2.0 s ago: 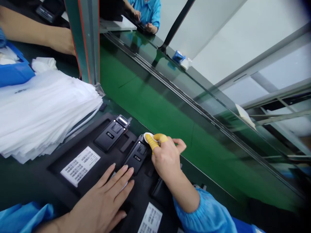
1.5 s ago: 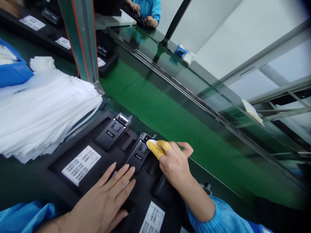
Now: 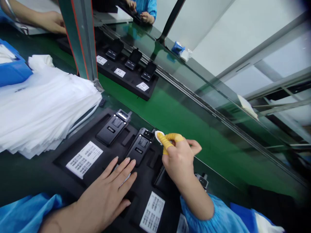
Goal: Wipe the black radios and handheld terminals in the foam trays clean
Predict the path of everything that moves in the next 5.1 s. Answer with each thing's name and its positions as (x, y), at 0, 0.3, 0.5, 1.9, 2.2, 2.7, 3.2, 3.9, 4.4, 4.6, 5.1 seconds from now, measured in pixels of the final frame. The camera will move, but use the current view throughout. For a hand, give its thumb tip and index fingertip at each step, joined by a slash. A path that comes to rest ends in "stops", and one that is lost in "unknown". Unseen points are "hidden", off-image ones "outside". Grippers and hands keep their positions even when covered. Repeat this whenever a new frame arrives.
small white wiping cloth: (158, 135) (146, 130) (152, 134) (147, 156) (146, 153) (155, 157) (141, 171) (130, 120) (120, 120) (130, 119) (126, 121)
left hand: (130, 195)/(138, 176) (130, 197)/(137, 177) (127, 196)/(137, 178) (131, 201)/(134, 179) (131, 199)/(135, 178) (131, 200)/(135, 178) (131, 200)/(136, 178) (102, 173)/(107, 152) stops
right hand: (170, 147)/(158, 141) (155, 138)/(148, 137) (161, 144)/(154, 146) (159, 168)/(151, 171) (158, 165)/(149, 166) (165, 170)/(155, 168) (156, 184)/(147, 184) (141, 127)/(130, 123) (134, 123)/(122, 125) (141, 121)/(128, 121) (137, 125)/(128, 128)

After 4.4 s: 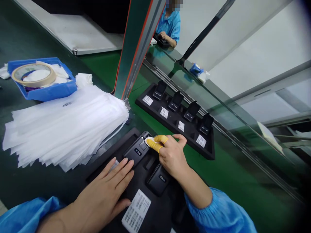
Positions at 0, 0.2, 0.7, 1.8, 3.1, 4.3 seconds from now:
small white wiping cloth: (149, 140) (159, 141) (154, 142) (152, 140) (149, 133) (158, 145)
right hand: (163, 146)/(150, 145) (171, 146)/(157, 143) (166, 149)/(156, 150) (160, 144)/(154, 140) (156, 139)/(152, 143) (168, 153)/(159, 153)

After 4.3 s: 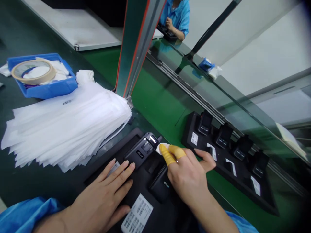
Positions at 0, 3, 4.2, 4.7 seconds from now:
small white wiping cloth: (161, 148) outside outside outside

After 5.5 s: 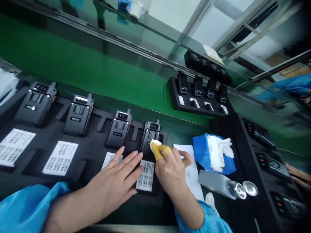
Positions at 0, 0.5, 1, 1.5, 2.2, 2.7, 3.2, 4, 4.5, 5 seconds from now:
small white wiping cloth: (155, 143) (128, 117) (125, 119) (132, 115) (136, 117) (121, 119) (112, 107) (90, 106) (91, 106) (44, 92)
left hand: (138, 185)/(142, 168) (105, 176)/(114, 157) (105, 174)/(115, 157) (105, 174)/(115, 156) (103, 172)/(115, 155) (100, 176)/(113, 159) (74, 180)/(83, 159) (65, 169)/(72, 149) (67, 167)/(73, 148) (34, 164)/(34, 142)
right hand: (162, 156)/(155, 159) (137, 128)/(130, 130) (131, 130)/(127, 137) (136, 126)/(131, 130) (141, 129)/(135, 134) (129, 127)/(125, 133) (119, 118)/(116, 122) (95, 112)/(97, 119) (98, 111)/(96, 118) (53, 97)/(53, 102)

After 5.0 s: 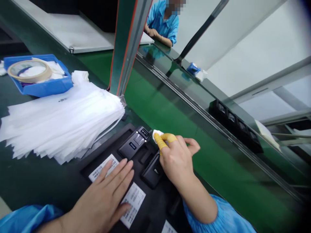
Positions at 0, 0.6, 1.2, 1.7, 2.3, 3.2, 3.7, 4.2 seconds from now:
small white wiping cloth: (157, 134) (150, 134) (150, 133) (150, 134) (132, 143) outside (176, 189) (165, 175)
left hand: (130, 199)/(136, 176) (126, 187)/(130, 165) (128, 187)/(130, 165) (129, 187)/(130, 165) (128, 191)/(129, 165) (130, 188)/(133, 163) (146, 221)/(150, 193) (147, 220)/(148, 191)
right hand: (165, 145)/(158, 144) (157, 144)/(152, 150) (156, 141)/(150, 146) (158, 145)/(152, 149) (136, 155)/(131, 155) outside (185, 212)/(175, 209) (172, 193)/(165, 193)

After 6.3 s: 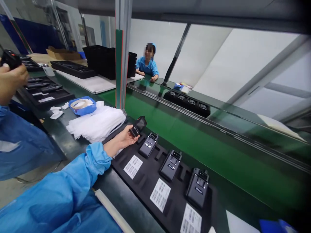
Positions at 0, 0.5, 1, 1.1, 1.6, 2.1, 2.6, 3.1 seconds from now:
black handheld radio: (149, 145) (149, 145) (151, 143) (151, 143) (152, 138) (150, 138) (155, 139) (154, 138)
black handheld radio: (198, 188) (198, 188) (198, 188) (198, 188) (197, 182) (205, 189) (201, 178) (203, 178)
left hand: (135, 127)/(138, 128) (130, 132)/(133, 134) (154, 160)/(148, 140) (154, 157)/(148, 139) (148, 138)/(153, 144) (145, 142)/(149, 146) (149, 143)/(149, 145) (147, 142)/(147, 139)

